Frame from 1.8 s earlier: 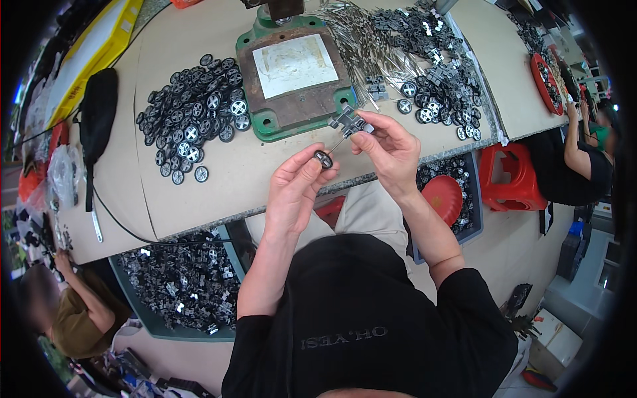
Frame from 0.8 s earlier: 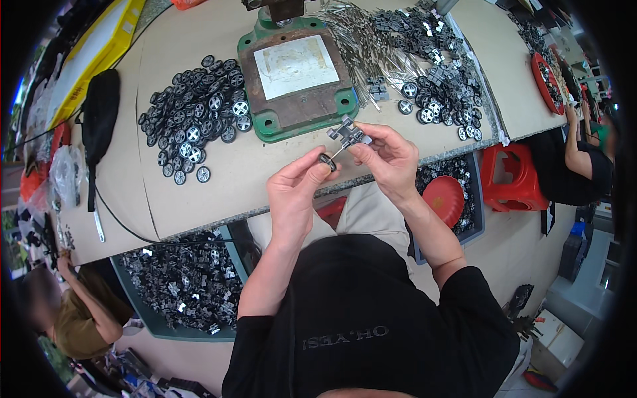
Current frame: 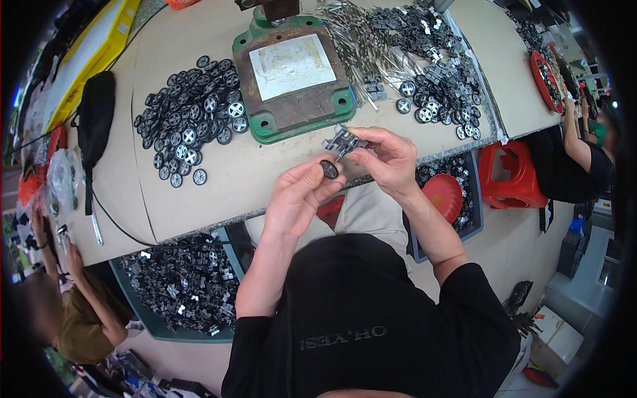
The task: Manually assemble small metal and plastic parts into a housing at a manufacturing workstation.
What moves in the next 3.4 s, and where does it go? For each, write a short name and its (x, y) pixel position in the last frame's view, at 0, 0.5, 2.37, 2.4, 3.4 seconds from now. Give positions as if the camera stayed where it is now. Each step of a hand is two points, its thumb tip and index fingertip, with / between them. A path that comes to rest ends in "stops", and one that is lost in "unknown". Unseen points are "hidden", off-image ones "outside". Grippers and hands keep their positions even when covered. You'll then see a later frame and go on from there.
gray plastic chassis housing: (344, 141) (322, 151) (328, 153) (330, 153) (332, 163)
black toy wheel with metal axle: (329, 169) (311, 166) hidden hidden hidden
black toy wheel with silver hub: (403, 105) (403, 105) (358, 141) (358, 139) (354, 155)
left hand: (317, 168)/(325, 153) (310, 162)/(312, 145) (315, 163)/(323, 147) (315, 163)/(323, 147) (318, 170)/(322, 152)
right hand: (351, 152)/(351, 129) (341, 159)/(339, 141) (363, 149)/(349, 132) (363, 148)/(351, 131) (361, 167)/(350, 145)

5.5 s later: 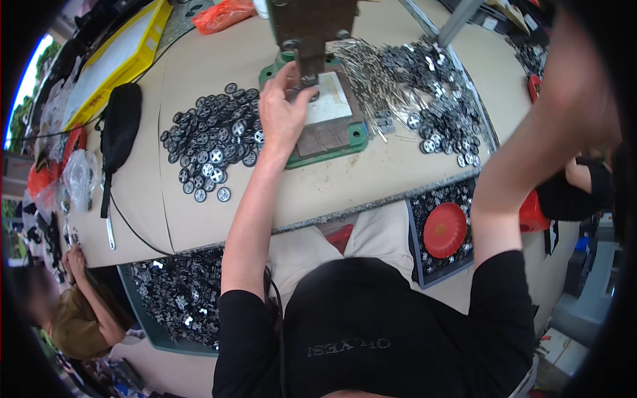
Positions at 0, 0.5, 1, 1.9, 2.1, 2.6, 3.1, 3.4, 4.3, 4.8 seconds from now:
gray plastic chassis housing: (305, 92) (180, 282) hidden hidden hidden hidden hidden hidden hidden hidden
black toy wheel with silver hub: (223, 194) (223, 194) (224, 194) (326, 182) (330, 179) (330, 181) (332, 181) stops
thin metal axle: hidden hidden hidden (365, 150) (347, 171) (343, 173) (340, 176) (342, 169) stops
gray plastic chassis housing: (384, 121) (384, 121) (384, 121) (384, 121) (384, 121) (384, 121) (384, 121) (384, 121) (384, 148) (369, 158)
left hand: (310, 91)/(292, 67) (183, 285)/(174, 270) (221, 206)/(212, 196) (322, 180)/(323, 167) (323, 178)/(328, 165) (324, 180)/(329, 168) (323, 181)/(331, 166) stops

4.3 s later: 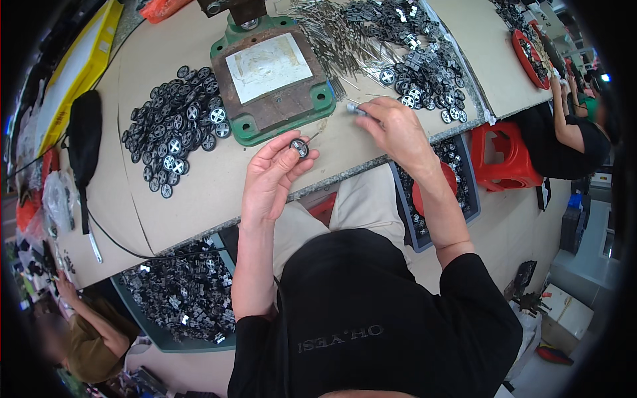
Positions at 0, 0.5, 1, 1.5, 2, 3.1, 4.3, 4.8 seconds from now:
black toy wheel with silver hub: (299, 148) (302, 148) (304, 147) (306, 150) (301, 148) (309, 154) (308, 159) (308, 160)
thin metal axle: (312, 138) (315, 139) (319, 139) (319, 139) (316, 142) (321, 148) (318, 153) (321, 153)
gray plastic chassis housing: (356, 109) (339, 122) (336, 120) (334, 117) (334, 125) (334, 130) (332, 141) (331, 138)
right hand: (361, 122)/(362, 105) (351, 118)/(340, 117) (348, 120)/(338, 115) (344, 123)/(335, 112) (341, 132)/(331, 122) (342, 140)/(333, 133) (340, 143)/(335, 125) (339, 147)/(336, 133)

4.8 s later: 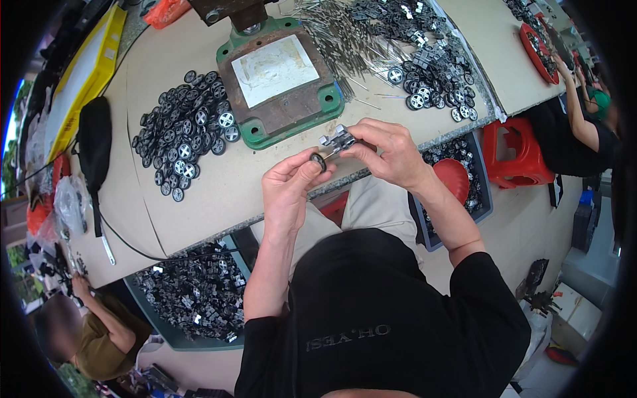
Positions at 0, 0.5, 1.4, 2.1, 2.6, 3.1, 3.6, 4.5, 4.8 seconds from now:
black toy wheel with silver hub: (317, 161) (325, 161) hidden hidden hidden hidden (319, 159) (328, 175) (328, 178)
thin metal axle: (329, 155) hidden hidden hidden hidden hidden (331, 155) (338, 166) (339, 167)
gray plastic chassis housing: (338, 140) (335, 141) (332, 153) (337, 147) (338, 145) (333, 145) (345, 141) (347, 145) (346, 149)
left hand: (311, 162)/(312, 147) (321, 165)/(321, 150) (323, 166)/(325, 156) (321, 163)/(323, 154) (316, 156)/(318, 149) (324, 160)/(325, 152) (326, 169)/(316, 142) (333, 180)/(331, 160) (328, 177)/(331, 166)
right hand: (347, 149)/(343, 135) (341, 157)/(341, 144) (343, 160)/(344, 144) (342, 169)/(344, 157) (342, 165)/(350, 155) (340, 159)/(341, 138) (346, 150)/(344, 138) (359, 145)/(343, 147) (356, 150)/(342, 149)

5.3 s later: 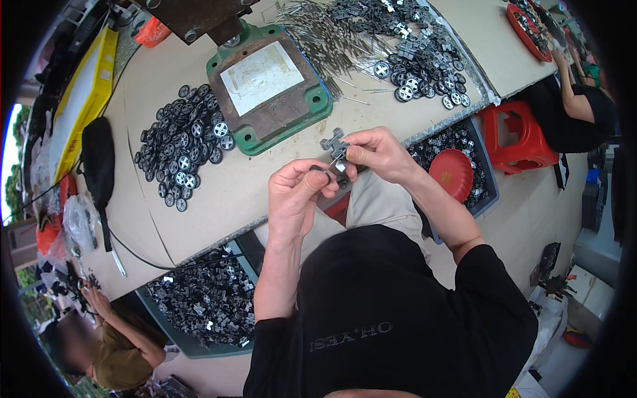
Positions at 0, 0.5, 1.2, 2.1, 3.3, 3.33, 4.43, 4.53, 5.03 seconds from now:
black toy wheel with silver hub: (320, 175) (309, 160) (312, 164) (308, 166) hidden hidden (311, 151) (310, 149) hidden
thin metal axle: (331, 164) (323, 155) (324, 155) (328, 154) hidden hidden (323, 152) (323, 149) (332, 152)
gray plastic chassis housing: (336, 150) (338, 138) (336, 138) (331, 138) (328, 140) (327, 140) (332, 141) (328, 139) (325, 148)
left hand: (317, 174)/(322, 165) (310, 162)/(308, 138) (323, 161)/(312, 146) (324, 163)/(324, 159) (319, 156)/(322, 147) (319, 155)/(322, 147) (313, 157)/(307, 136) (311, 155)/(307, 136) (318, 161)/(315, 138)
right hand: (346, 151)/(337, 154) (343, 148)/(336, 142) (345, 144)/(334, 141) (345, 142)/(336, 138) (335, 155)/(335, 140) (336, 154)/(335, 139) (338, 151)/(333, 141) (337, 148)/(332, 139) (333, 154)/(323, 148)

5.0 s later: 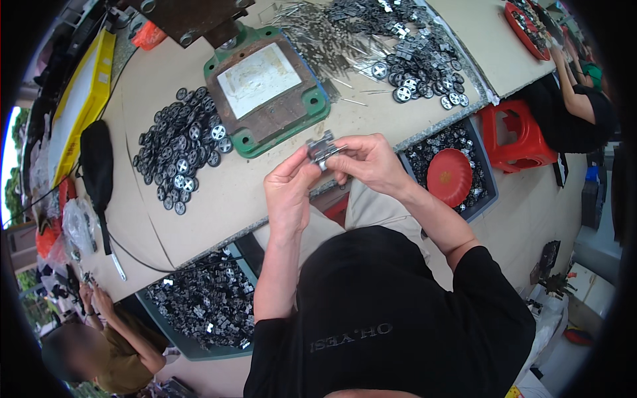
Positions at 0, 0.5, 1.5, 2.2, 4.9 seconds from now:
gray plastic chassis housing: (322, 150) (316, 150) (321, 159) (318, 159) (254, 112)
black toy wheel with silver hub: (396, 79) (395, 77) (334, 138) (333, 141) (238, 106)
left hand: (315, 164)/(312, 141) (299, 157)/(316, 135) (308, 171)/(319, 137) (305, 171)/(315, 136) (257, 113)/(245, 95)
right hand: (330, 156)/(320, 151) (406, 100)/(398, 84) (346, 141)/(340, 132) (349, 150)/(343, 133) unknown

